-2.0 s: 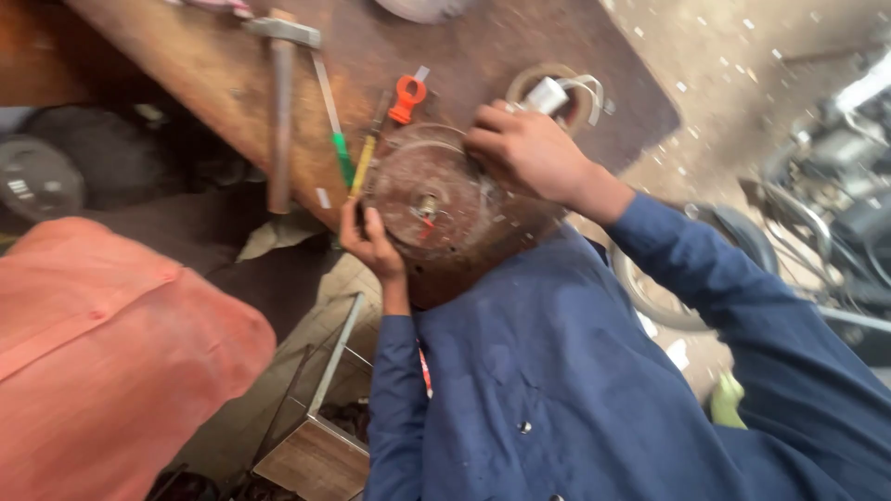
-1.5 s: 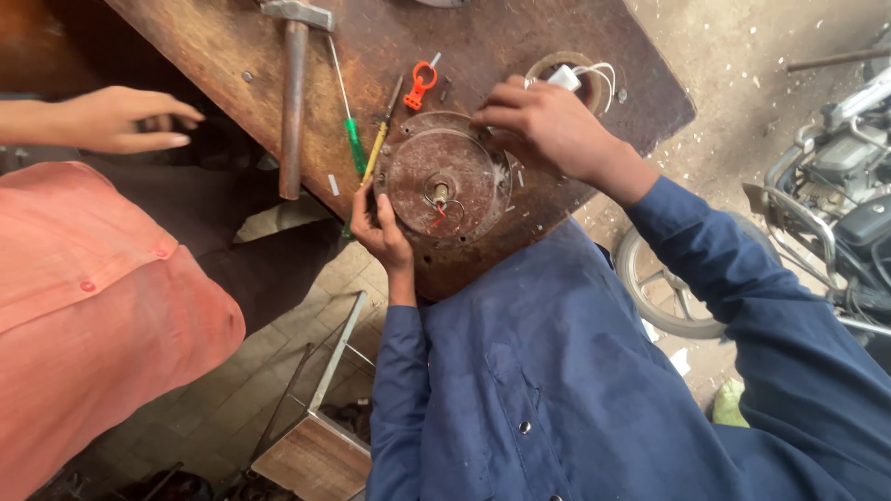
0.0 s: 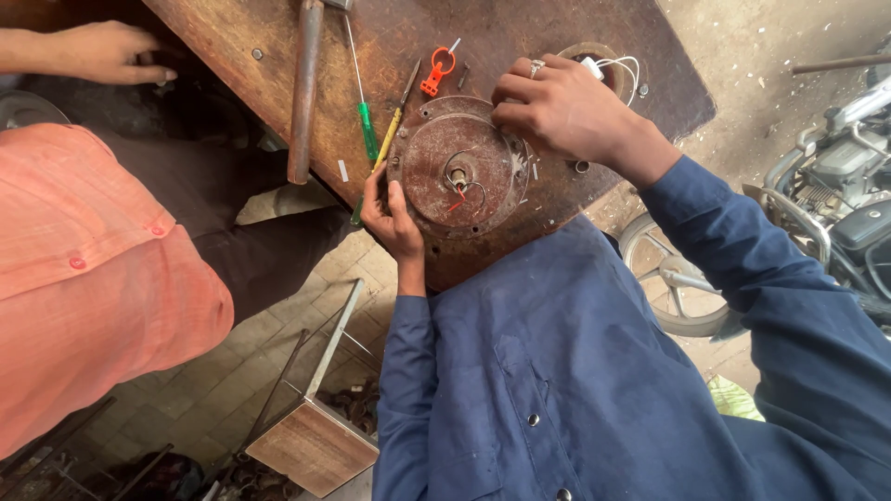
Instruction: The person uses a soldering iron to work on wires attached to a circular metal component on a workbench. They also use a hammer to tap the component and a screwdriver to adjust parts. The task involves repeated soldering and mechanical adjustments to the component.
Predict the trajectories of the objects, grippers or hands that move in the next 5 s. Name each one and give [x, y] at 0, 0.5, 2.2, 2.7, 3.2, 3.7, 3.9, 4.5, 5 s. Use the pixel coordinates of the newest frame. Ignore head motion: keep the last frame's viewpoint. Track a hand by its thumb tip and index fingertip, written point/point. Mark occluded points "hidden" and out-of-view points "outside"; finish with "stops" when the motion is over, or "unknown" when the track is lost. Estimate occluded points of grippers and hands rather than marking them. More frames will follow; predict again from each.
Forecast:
small dark screw: [462, 78] [462, 78] [462, 78] [459, 84] [492, 49] [528, 182] [524, 185] [519, 187] [531, 185]
left hand: [392, 183]/[388, 161] [398, 176]/[389, 154] [409, 181]/[401, 156] [408, 191]/[397, 169] [401, 186]/[380, 160] [402, 184]/[389, 157] stops
right hand: [513, 132]/[500, 116] [521, 130]/[506, 119] [504, 121]/[506, 102] [420, 85]/[397, 72] [509, 62]/[507, 55] [545, 194]/[538, 183] [547, 199]/[526, 189] [535, 196]/[521, 181] [536, 192]/[532, 178]

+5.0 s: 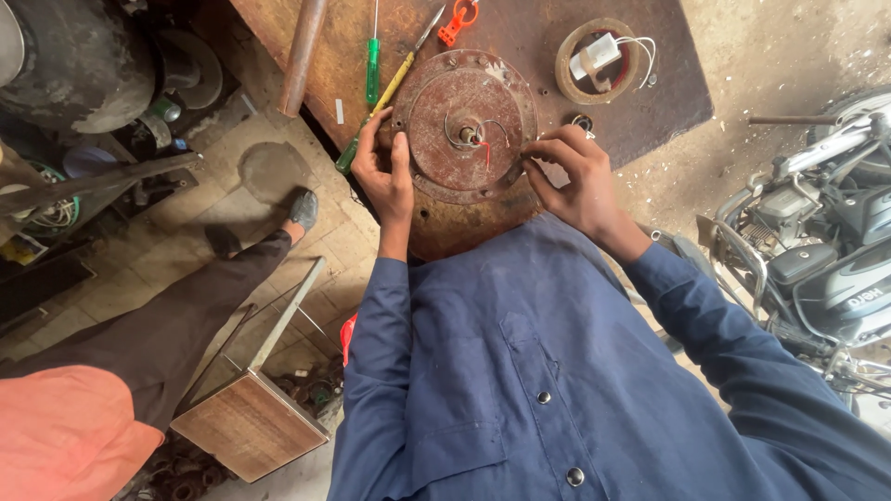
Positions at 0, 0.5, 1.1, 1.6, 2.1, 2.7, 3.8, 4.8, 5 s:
round reddish-brown fan motor housing: [465, 125] [462, 126] [463, 123] [461, 122] [461, 121] [461, 122] [456, 121] [445, 118] [445, 118]
screwdriver with yellow shaft and green handle: [391, 88] [391, 88] [391, 88] [391, 88] [391, 88] [391, 88] [391, 88] [367, 137] [427, 159]
left hand: [399, 132]/[390, 106] [399, 132]/[390, 107] [399, 130]/[391, 105] [395, 128]/[387, 103] [382, 124]/[385, 102] [374, 120]/[383, 98] [376, 125]/[381, 106] [337, 186]/[329, 172] [357, 233]/[346, 204]
right hand: [529, 166]/[527, 150] [523, 169]/[531, 151] [525, 167]/[527, 151] [521, 165]/[526, 146] [520, 162]/[527, 151] [515, 168]/[528, 152] [721, 210]/[659, 172] [411, 208]/[383, 164] [395, 203]/[386, 142]

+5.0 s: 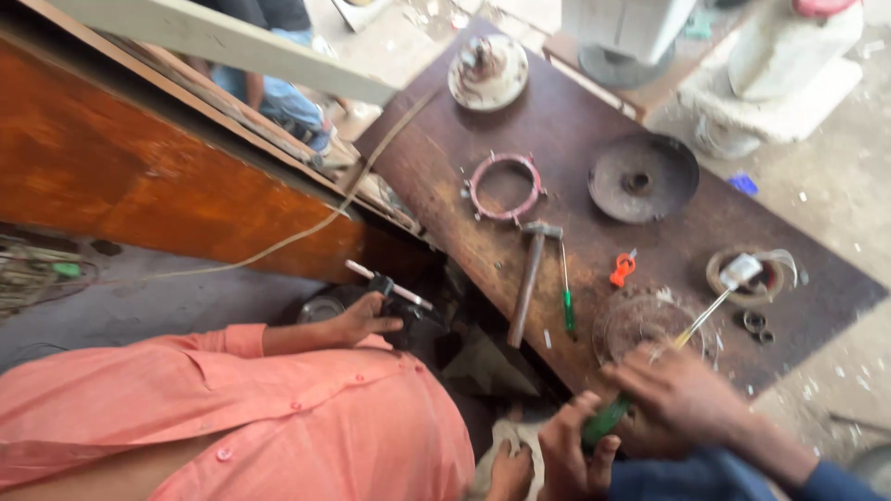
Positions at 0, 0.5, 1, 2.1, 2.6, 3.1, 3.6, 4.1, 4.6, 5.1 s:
round reddish-brown fan motor housing: [651, 331] [651, 331] [671, 346] [672, 348] [686, 349] [687, 354] [683, 360] [690, 350] [681, 336] [679, 337]
screwdriver with yellow shaft and green handle: [654, 365] [872, 347] [827, 378] [841, 385] [859, 395] [836, 405] [841, 413] [829, 396] [804, 394] [813, 363]
left hand: [607, 434]/[589, 411] [613, 399]/[571, 360] [682, 367]/[647, 302] [701, 367]/[656, 303] [707, 366]/[667, 306] [707, 372]/[668, 319] [694, 371]/[660, 325] [711, 366]/[671, 306] [705, 364]/[672, 297] [693, 363]/[659, 300]
right hand: [630, 407]/[612, 357] [883, 351]/[862, 325] outside/[844, 390] outside outside outside outside outside/[885, 412] outside/[856, 425] outside/[857, 371]

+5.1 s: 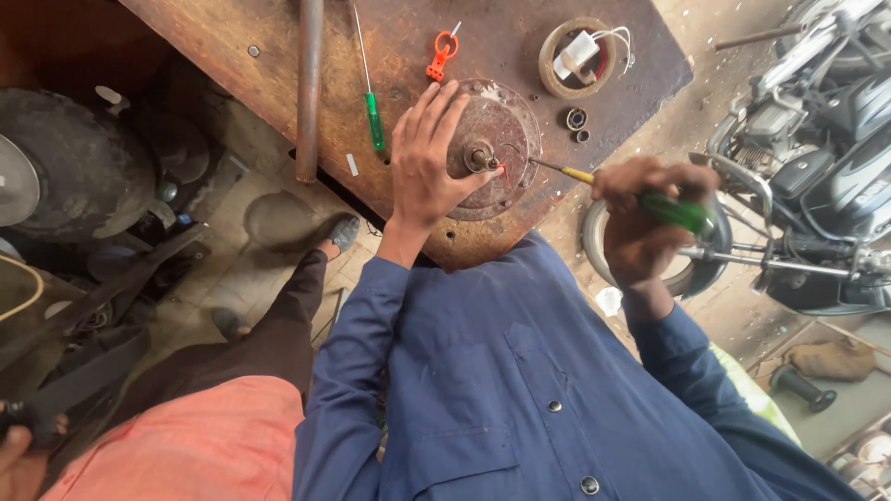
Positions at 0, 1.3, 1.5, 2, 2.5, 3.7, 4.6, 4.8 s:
round reddish-brown fan motor housing: [483, 147] [493, 149] [491, 148] [486, 147] [489, 146] [499, 137] [513, 136] [518, 135]
screwdriver with yellow shaft and green handle: [615, 188] [614, 193] [605, 197] [590, 162] [625, 164] [647, 157] [654, 152] [660, 162]
left hand: [495, 173]/[465, 96] [507, 173]/[482, 89] [506, 175]/[479, 92] [500, 173]/[471, 92] [503, 174]/[475, 92] [525, 159]/[487, 78] [535, 157]/[509, 77] [536, 160]/[513, 80]
right hand: [694, 254]/[651, 190] [678, 213]/[706, 205] [629, 210]/[658, 205] [612, 171]/[620, 142] [648, 165]/[698, 172] [687, 179]/[677, 149] [691, 156]/[678, 144] [681, 170]/[692, 154]

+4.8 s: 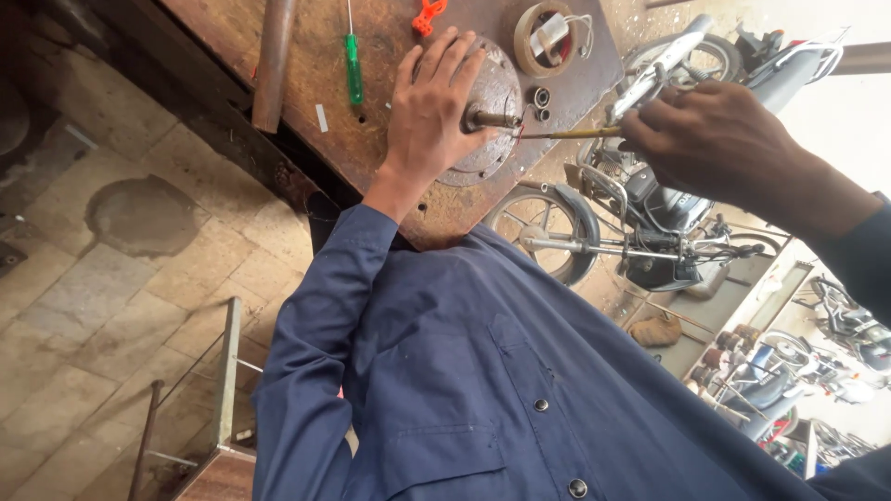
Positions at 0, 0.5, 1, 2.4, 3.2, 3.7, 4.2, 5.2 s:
round reddish-brown fan motor housing: [477, 109] [479, 118] [476, 124] [477, 119] [468, 126] [462, 130] stops
screwdriver with yellow shaft and green handle: [613, 132] [607, 158] [598, 155] [633, 181] [605, 201] [602, 195] [614, 183] [606, 189]
left hand: [490, 136]/[479, 52] [495, 139]/[485, 59] [493, 141]/[471, 48] [454, 100]/[439, 70] [437, 108]/[430, 66] [432, 110]/[425, 67] [429, 110]/[426, 68] [421, 111]/[419, 72]
right hand: [630, 139]/[638, 126] [638, 172]/[636, 155] [643, 174]/[620, 152] [672, 206]/[675, 184] [631, 232]/[633, 208] [615, 220]/[628, 196] [634, 205]/[654, 177] [630, 210]/[651, 207]

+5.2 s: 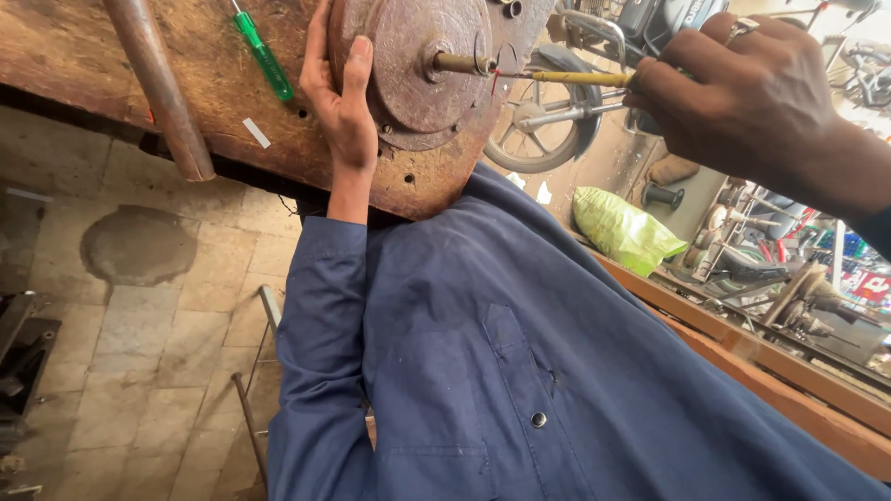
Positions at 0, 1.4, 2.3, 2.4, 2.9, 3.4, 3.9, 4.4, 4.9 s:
round reddish-brown fan motor housing: [412, 60] [407, 62] [401, 68] [398, 66] [400, 68] [400, 67] [422, 41] [427, 56] [424, 57]
screwdriver with yellow shaft and green handle: [606, 79] [587, 71] [577, 87] [582, 88] [578, 99] [566, 89] [618, 30] [603, 51] [604, 57]
left hand: [360, 49]/outside [353, 52]/outside [347, 64]/outside [343, 63]/outside [342, 64]/outside [346, 49]/outside outside outside outside
right hand: [638, 99]/[664, 88] [612, 86]/[646, 71] [602, 115]/[634, 100] [608, 119]/[624, 83] [598, 111]/[630, 94] [599, 102]/[603, 98] [645, 50]/[659, 57] [635, 81]/[651, 66] [639, 90]/[655, 77]

